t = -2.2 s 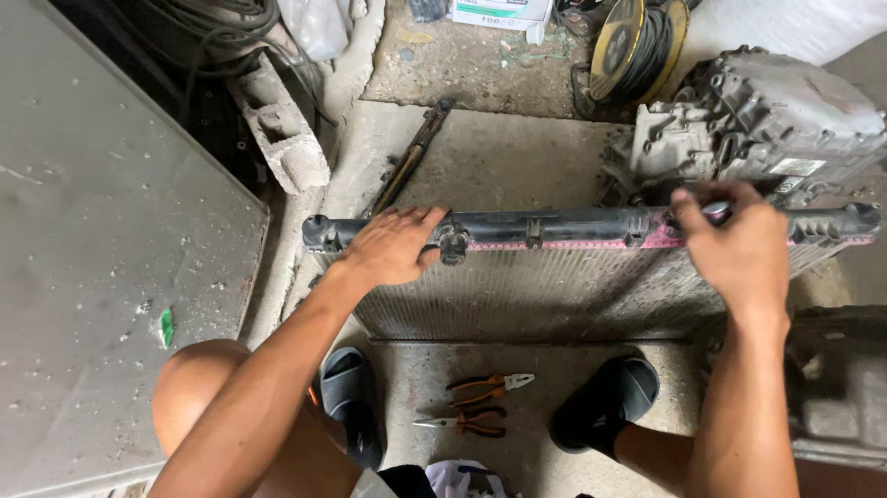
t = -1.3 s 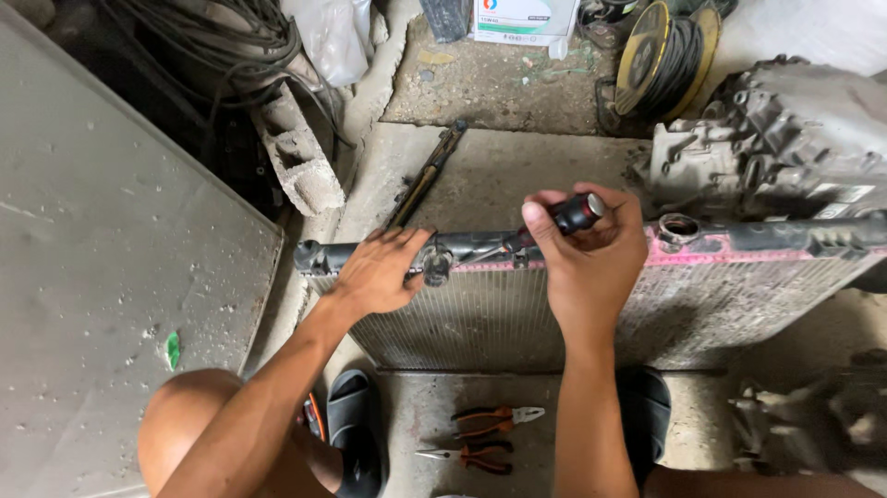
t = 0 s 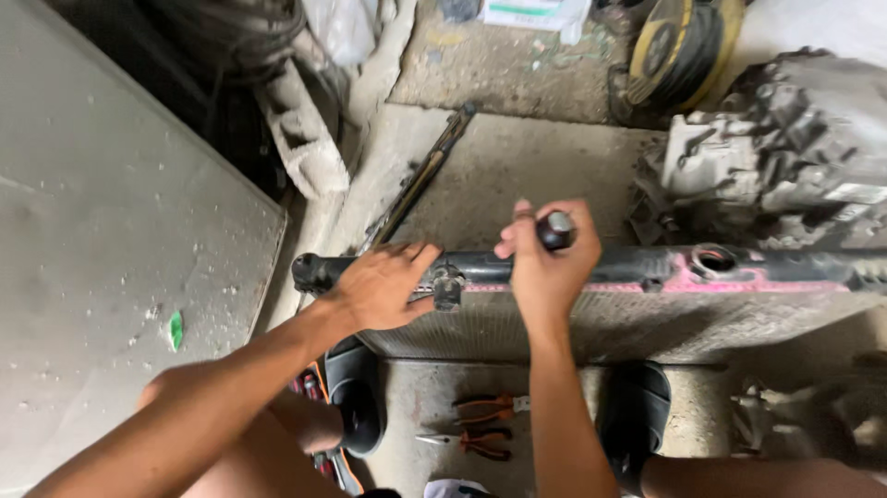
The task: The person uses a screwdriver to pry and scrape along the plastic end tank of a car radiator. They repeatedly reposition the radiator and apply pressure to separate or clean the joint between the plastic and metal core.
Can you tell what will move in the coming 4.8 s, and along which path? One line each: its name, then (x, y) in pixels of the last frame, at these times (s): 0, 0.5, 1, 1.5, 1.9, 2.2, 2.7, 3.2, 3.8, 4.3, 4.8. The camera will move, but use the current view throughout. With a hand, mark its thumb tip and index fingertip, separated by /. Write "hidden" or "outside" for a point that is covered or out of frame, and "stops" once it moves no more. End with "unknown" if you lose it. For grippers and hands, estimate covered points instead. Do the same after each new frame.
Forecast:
car radiator with black plastic tank: (603, 297) (559, 289) (546, 306) (546, 305) (549, 308) (547, 308) (540, 312) (578, 311) (581, 307) (576, 308) (548, 313)
black-handled screwdriver: (546, 239) (570, 271) (560, 279) (554, 275) (556, 279) (555, 280) (545, 263) (486, 251) (487, 256) (486, 240) (535, 262)
left hand: (428, 305)/(426, 256) (426, 311)/(457, 246) (439, 310)/(470, 303) (452, 314)/(462, 298) (441, 286)/(463, 266) (449, 264)/(442, 228) (456, 346)/(451, 269) (460, 347)/(446, 277) (459, 345)/(446, 267) (458, 346)/(447, 269) (455, 343)/(441, 274)
right hand: (522, 205)/(538, 218) (641, 220)/(616, 249) (596, 210)/(593, 238) (586, 208)/(584, 234) (582, 209)/(582, 234) (586, 211)/(585, 236) (618, 193)/(572, 212) (507, 194)/(488, 248) (508, 190)/(491, 241) (495, 190)/(479, 154) (569, 210)/(538, 251)

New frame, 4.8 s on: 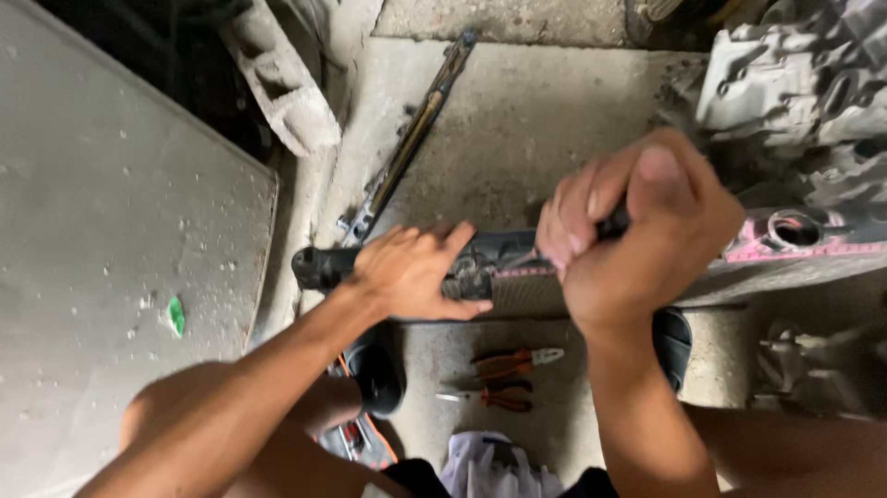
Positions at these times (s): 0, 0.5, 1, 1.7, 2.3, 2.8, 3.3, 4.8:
black-handled screwdriver: (593, 230) (596, 227) (597, 231) (632, 242) (607, 245) (654, 258) (633, 267) (377, 258)
left hand: (481, 312)/(458, 237) (481, 309)/(461, 230) (481, 310)/(459, 231) (479, 309)/(460, 229) (477, 312)/(456, 239) (474, 315)/(453, 241) (465, 319)/(462, 236) (469, 298)/(448, 237)
right hand: (641, 163)/(594, 215) (659, 177)/(609, 229) (660, 166)/(616, 213) (716, 194)/(655, 234) (691, 206)/(638, 246) (736, 203)/(662, 235) (743, 223)/(670, 261) (345, 224)/(386, 254)

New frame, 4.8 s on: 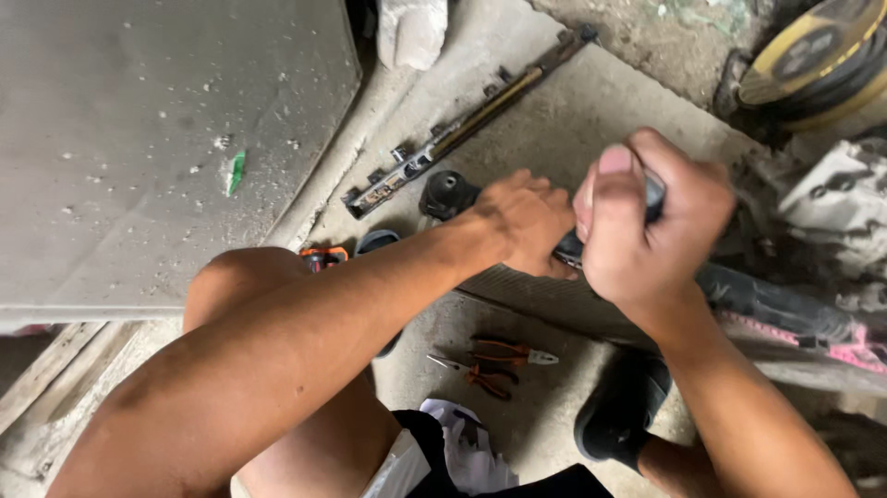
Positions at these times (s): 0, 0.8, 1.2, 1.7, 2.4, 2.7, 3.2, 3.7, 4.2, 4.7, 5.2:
car radiator with black plastic tank: (700, 304) (691, 297) (696, 306) (687, 296) (657, 288) (684, 294) (704, 312) (706, 317) (717, 317) (703, 304) (701, 301)
black-handled screwdriver: (624, 214) (647, 236) (623, 235) (632, 243) (702, 218) (688, 228) (694, 233) (711, 271) (722, 235) (851, 248) (822, 257)
left hand: (567, 284)/(559, 217) (568, 278)/(561, 222) (567, 284)/(562, 227) (560, 278)/(576, 221) (545, 235)/(587, 228) (573, 256)/(589, 239) (572, 257)/(580, 244) (536, 300)/(536, 305) (622, 242)/(604, 195) (632, 252)/(591, 207) (635, 277)/(589, 241)
right hand: (632, 167)/(615, 213) (644, 196)/(617, 216) (628, 170)/(611, 215) (613, 181)/(599, 207) (649, 239)/(662, 215) (645, 242)/(658, 228) (644, 242)/(662, 235) (639, 244)/(660, 235) (692, 204)/(684, 225) (849, 239)/(842, 211) outside/(777, 244)

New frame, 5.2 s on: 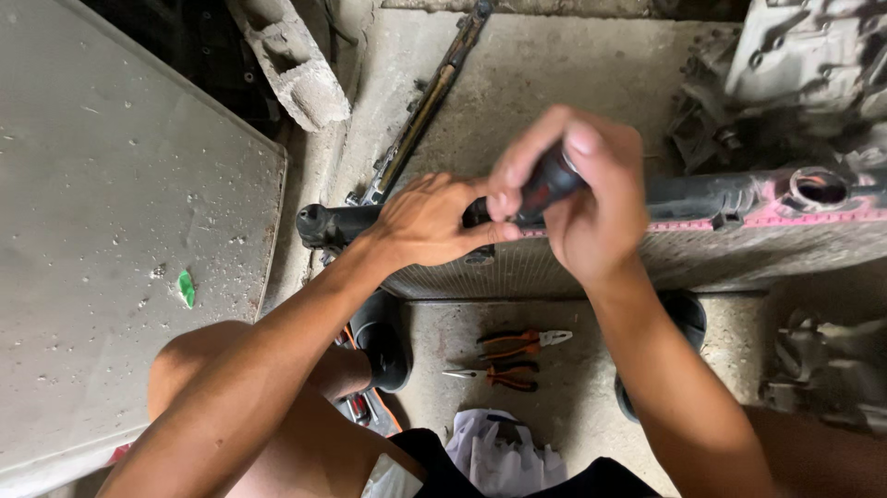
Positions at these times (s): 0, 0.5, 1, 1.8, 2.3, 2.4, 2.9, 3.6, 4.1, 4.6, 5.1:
car radiator with black plastic tank: (603, 238) (608, 234) (607, 226) (611, 233) (588, 234) (590, 233) (578, 225) (576, 227) (558, 248) (585, 239) (574, 241)
black-handled screwdriver: (543, 184) (522, 210) (506, 222) (519, 197) (539, 233) (509, 255) (556, 221) (521, 230) (532, 172) (484, 285) (519, 180)
left hand: (517, 243)/(482, 221) (515, 244)/(502, 192) (501, 255)/(483, 178) (486, 274)/(489, 187) (449, 247)/(460, 192) (447, 241)/(458, 192) (487, 234)/(462, 181) (457, 232)/(459, 181) (477, 249)/(459, 199) (463, 252)/(459, 198) (443, 237)/(458, 197)
right hand: (592, 129)/(526, 182) (557, 175)/(519, 239) (526, 209)/(496, 236) (554, 126)/(517, 190) (531, 203)/(534, 226) (504, 240)/(504, 253) (589, 209)/(553, 224) (525, 205)/(498, 207) (589, 113)/(544, 163) (495, 269)/(476, 278) (563, 132)/(526, 173)

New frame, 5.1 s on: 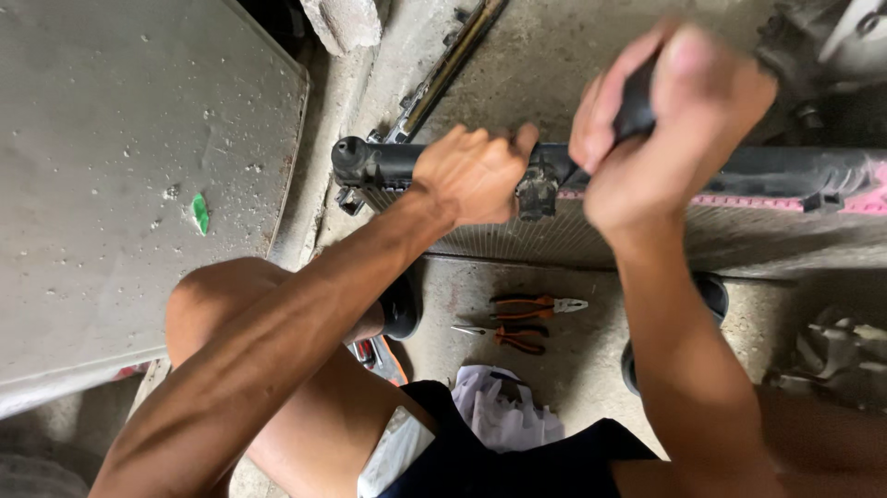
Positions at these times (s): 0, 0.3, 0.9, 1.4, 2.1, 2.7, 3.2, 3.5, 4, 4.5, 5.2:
car radiator with black plastic tank: (631, 205) (618, 209) (644, 207) (652, 209) (616, 211) (604, 209) (613, 207) (613, 205) (621, 200) (609, 212) (623, 204)
black-handled screwdriver: (624, 122) (637, 107) (510, 289) (496, 299) (629, 150) (642, 119) (676, 181) (686, 205) (586, 279) (653, 135) (619, 97)
left hand: (484, 185)/(507, 142) (496, 189)/(512, 142) (498, 190)/(512, 143) (495, 195)/(501, 157) (494, 201)/(503, 160) (496, 198)/(502, 159) (501, 198)/(513, 141) (501, 196)/(510, 142) (495, 189)/(507, 140) (512, 204)/(516, 151) (495, 180)/(507, 144)
right hand: (708, 61)/(628, 115) (738, 26)/(652, 94) (486, 306)/(497, 283) (466, 324)/(488, 289) (712, 98)/(624, 158) (735, 65)/(643, 125) (791, 140)/(671, 188) (808, 189)/(677, 216) (588, 264)/(562, 265) (752, 79)/(661, 140) outside/(637, 61)

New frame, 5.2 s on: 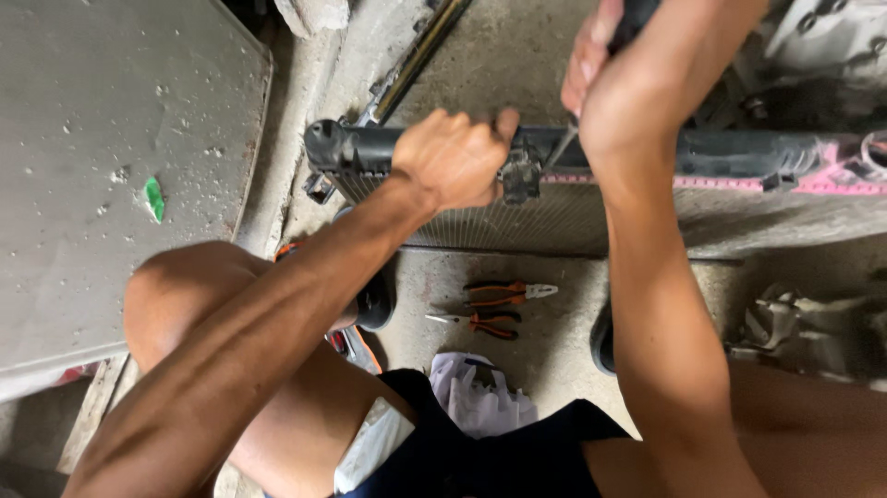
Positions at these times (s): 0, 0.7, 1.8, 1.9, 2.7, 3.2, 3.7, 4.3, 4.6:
black-handled screwdriver: (599, 76) (621, 113) (578, 80) (575, 77) (630, 132) (631, 139) (591, 89) (615, 75) (661, 110)
left hand: (472, 165)/(484, 128) (469, 165)/(486, 117) (466, 158)/(483, 121) (465, 157)/(480, 119) (476, 166)/(487, 120) (477, 172)/(484, 123) (475, 163)/(481, 128) (479, 189)/(489, 135) (479, 181)/(487, 126)
right hand: outside/(617, 40) (717, 42)/(620, 109) outside/(586, 40) outside/(584, 28) (732, 56)/(628, 122) (723, 82)/(622, 137) outside/(612, 27) outside/(636, 25) (773, 17)/(669, 114)

